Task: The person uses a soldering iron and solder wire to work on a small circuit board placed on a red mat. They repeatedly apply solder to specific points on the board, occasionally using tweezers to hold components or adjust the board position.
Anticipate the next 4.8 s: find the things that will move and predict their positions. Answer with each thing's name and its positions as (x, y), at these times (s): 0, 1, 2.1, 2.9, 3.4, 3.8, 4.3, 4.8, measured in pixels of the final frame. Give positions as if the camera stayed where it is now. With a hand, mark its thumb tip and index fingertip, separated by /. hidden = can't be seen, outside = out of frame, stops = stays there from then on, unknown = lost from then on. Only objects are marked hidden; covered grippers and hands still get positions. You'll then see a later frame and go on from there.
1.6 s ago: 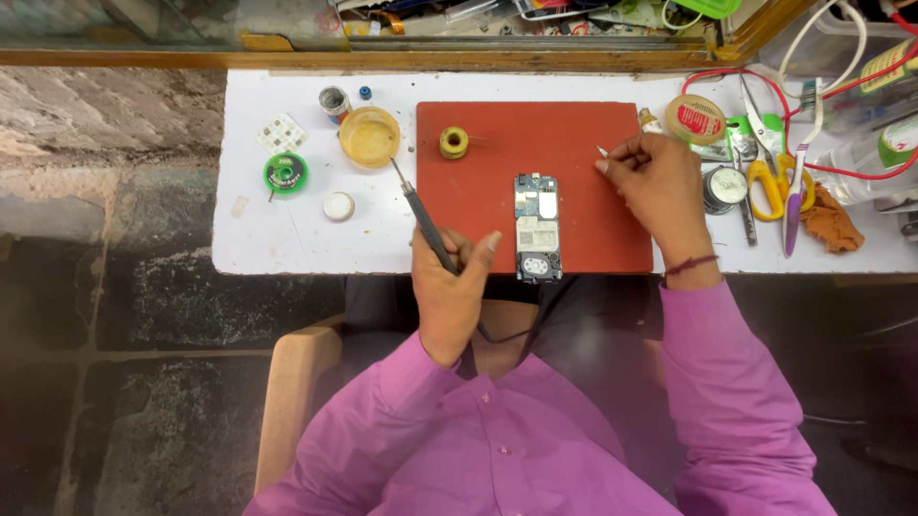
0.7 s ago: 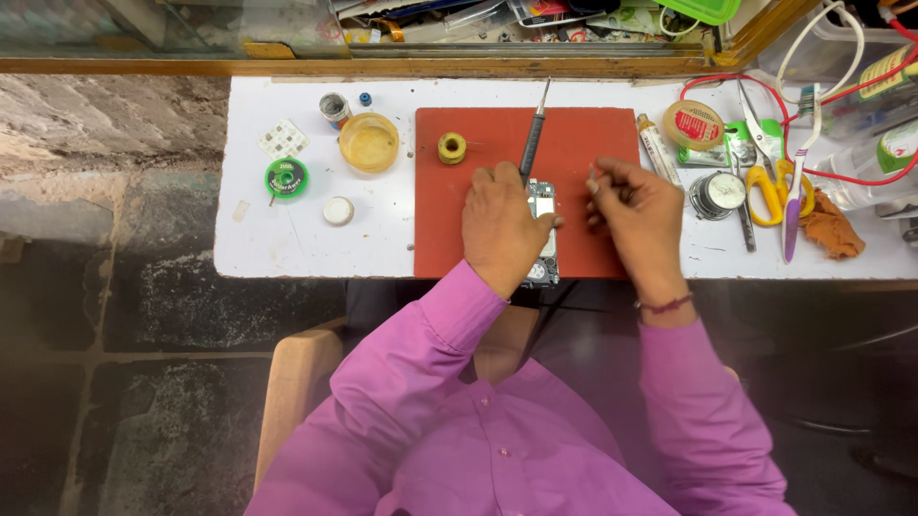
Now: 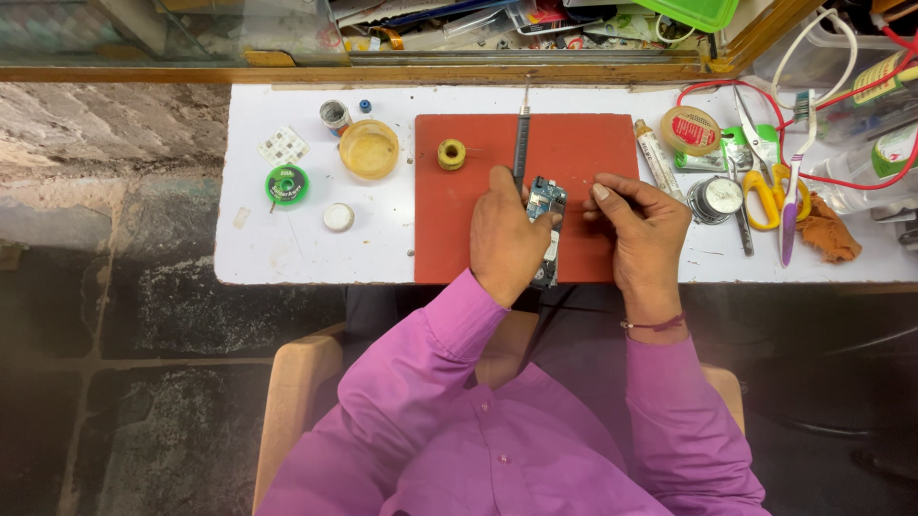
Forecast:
soldering iron: (521, 155) (474, 155) (477, 156) (478, 156) (479, 157) (479, 163) (508, 178) (514, 183)
left hand: (553, 215)/(519, 195) (531, 203)/(495, 190) (536, 202)/(499, 189) (536, 202)/(499, 189) (539, 203)/(499, 190) (546, 202)/(503, 197) (557, 208)/(530, 207) (558, 209)/(528, 212)
right hand: (600, 190)/(600, 177) (591, 165)/(588, 151) (589, 162)/(587, 150) (593, 159)/(593, 145) (602, 170)/(603, 159) (607, 165)/(604, 154) (598, 161)/(597, 156) (582, 163)/(581, 153)

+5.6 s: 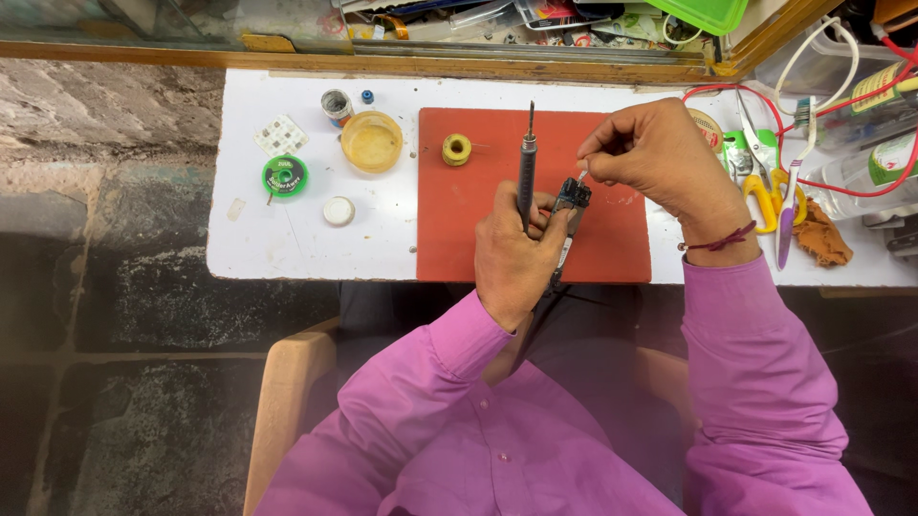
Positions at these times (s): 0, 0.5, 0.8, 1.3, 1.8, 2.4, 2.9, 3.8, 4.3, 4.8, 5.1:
soldering iron: (526, 182) (526, 183) (524, 183) (522, 182) (519, 182) (515, 181) (516, 181) (514, 181) (471, 161) stops
phone circuit board: (565, 238) (565, 239) (564, 239) (566, 239) (564, 238) (564, 240) (565, 240) (565, 239) (546, 236) stops
left hand: (566, 208)/(537, 212) (566, 209)/(535, 212) (565, 208)/(533, 214) (568, 208)/(539, 212) (565, 207)/(534, 213) (565, 207)/(536, 207) (566, 208)/(540, 207) (566, 208)/(537, 208) (541, 199)/(500, 193) stops
right hand: (589, 165)/(584, 155) (589, 160)/(593, 155) (588, 165)/(587, 160) (588, 166)/(588, 162) (591, 159)/(590, 159) (598, 156)/(595, 150) (599, 169)/(591, 161) (591, 165)/(585, 156) (610, 169)/(605, 151) stops

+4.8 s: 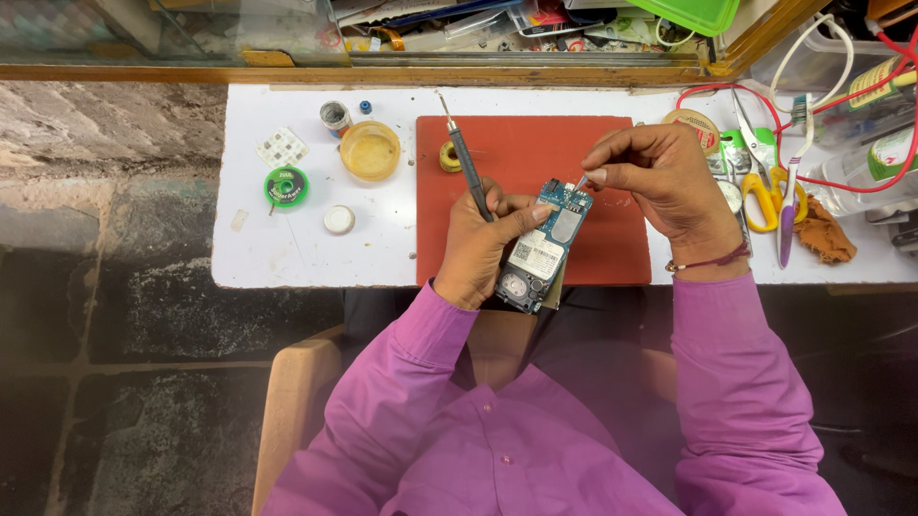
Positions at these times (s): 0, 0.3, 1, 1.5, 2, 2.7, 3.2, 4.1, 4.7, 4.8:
soldering iron: (469, 172) (469, 172) (469, 172) (499, 180) (502, 185) (485, 180) (467, 180) (468, 179) (479, 166) (482, 166)
small metal blade: (582, 181) (582, 182) (581, 182) (591, 183) (586, 182) (588, 170) (576, 194) (566, 199) (621, 168) (624, 166)
left hand: (538, 212)/(497, 202) (539, 211)/(497, 203) (541, 211)/(498, 203) (569, 215)/(530, 217) (566, 217)/(522, 223) (556, 214)/(510, 219) (544, 210)/(498, 208) (541, 213)/(499, 208) (532, 199)/(503, 208) (534, 198)/(505, 209)
right hand: (596, 176)/(594, 158) (598, 177)/(591, 159) (599, 175)/(593, 159) (607, 175)/(600, 161) (601, 173)/(593, 158) (598, 163)/(596, 161) (580, 196)/(584, 192) (577, 202)/(579, 196) (620, 176)/(630, 172) (606, 199)/(621, 189)

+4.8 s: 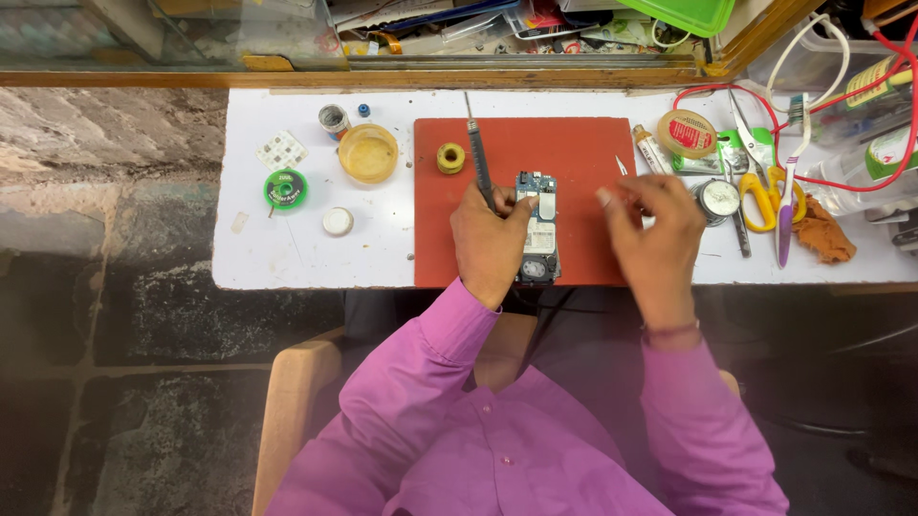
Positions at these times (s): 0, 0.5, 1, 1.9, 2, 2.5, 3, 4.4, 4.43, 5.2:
soldering iron: (480, 165) (511, 167) (606, 236) (672, 221) (672, 222) (669, 220) (662, 218) (624, 235) (625, 235) (591, 211)
phone circuit board: (538, 229) (546, 229) (546, 229) (536, 227) (533, 226) (534, 228) (533, 228) (542, 231) (543, 230) (633, 167)
left hand: (532, 197)/(503, 207) (535, 182)/(523, 217) (637, 236)/(635, 306) (531, 216)/(509, 175) (527, 216)/(505, 171) (524, 222)/(511, 178) (522, 223)/(510, 179) (522, 189)/(510, 191) (523, 187)/(510, 190) (748, 251)/(746, 239)
right hand: (603, 196)/(618, 187) (569, 278)/(585, 266) (622, 395)/(681, 329) (703, 233)/(694, 230) (703, 233)/(692, 233) (705, 219)/(678, 216) (706, 211)/(668, 214) (598, 224)/(606, 212) (600, 224)/(608, 211) (594, 249)/(616, 227)

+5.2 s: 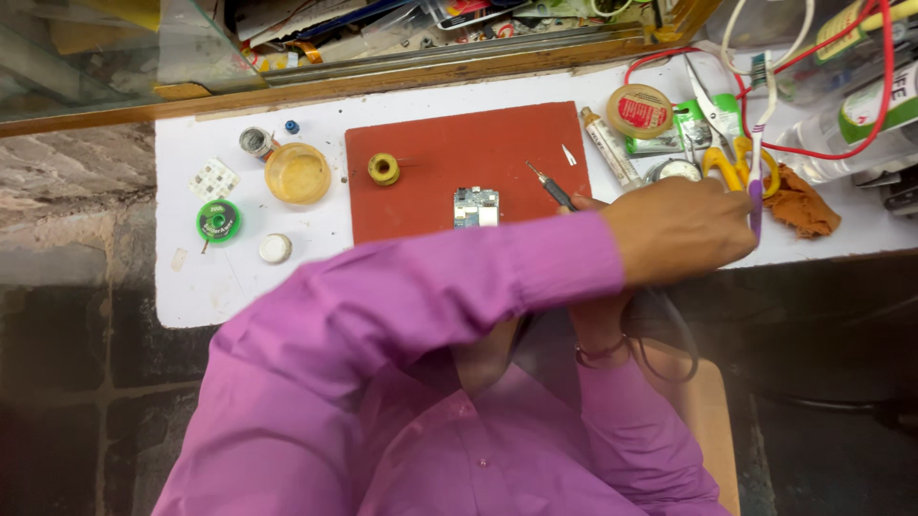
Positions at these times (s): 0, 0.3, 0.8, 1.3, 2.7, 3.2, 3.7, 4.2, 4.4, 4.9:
soldering iron: (564, 199) (532, 174) (569, 150) (593, 228) (572, 246) (521, 277) (520, 284) (558, 249) (574, 236) (566, 224)
phone circuit board: (476, 212) (476, 212) (476, 212) (476, 212) (469, 241) (462, 236) (458, 241) stops
metal tweezers: hidden hidden hidden (392, 227) (425, 188) (425, 189) (425, 186) (424, 184) stops
left hand: (724, 243)/(724, 229) (748, 225)/(737, 220) (861, 184)/(875, 170) (400, 222)/(386, 209) (460, 195)/(459, 188) (459, 194)/(459, 189) (457, 193)/(457, 186) stops
right hand: (569, 241)/(593, 215) (571, 257)/(601, 236) (578, 236)/(592, 233) (569, 211)/(582, 199) (543, 246)/(544, 223) (485, 304)/(495, 271) (482, 305)/(492, 275) (559, 253)/(540, 226) (541, 227)/(544, 202) (535, 210)/(534, 200)

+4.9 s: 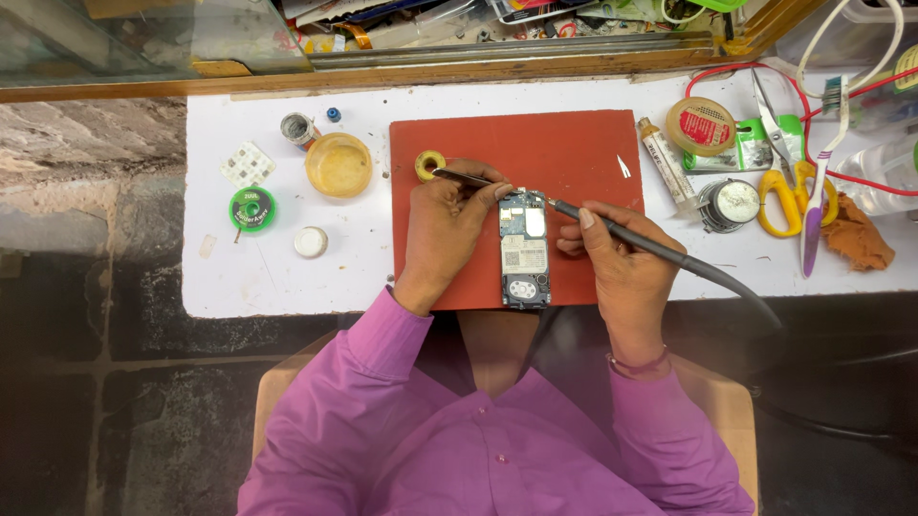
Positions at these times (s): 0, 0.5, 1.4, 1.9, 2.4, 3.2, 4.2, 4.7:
soldering iron: (620, 232) (616, 233) (613, 233) (613, 233) (614, 234) (620, 236) (616, 267) (613, 256)
phone circuit board: (524, 249) (523, 251) (524, 248) (524, 249) (525, 249) (526, 249) (502, 243) (503, 242)
right hand: (588, 216)/(585, 205) (581, 217)/(579, 205) (578, 218)/(576, 205) (580, 217)/(577, 205) (577, 219)/(575, 206) (586, 220)/(584, 205) (600, 251)/(598, 225) (578, 239)/(587, 218)

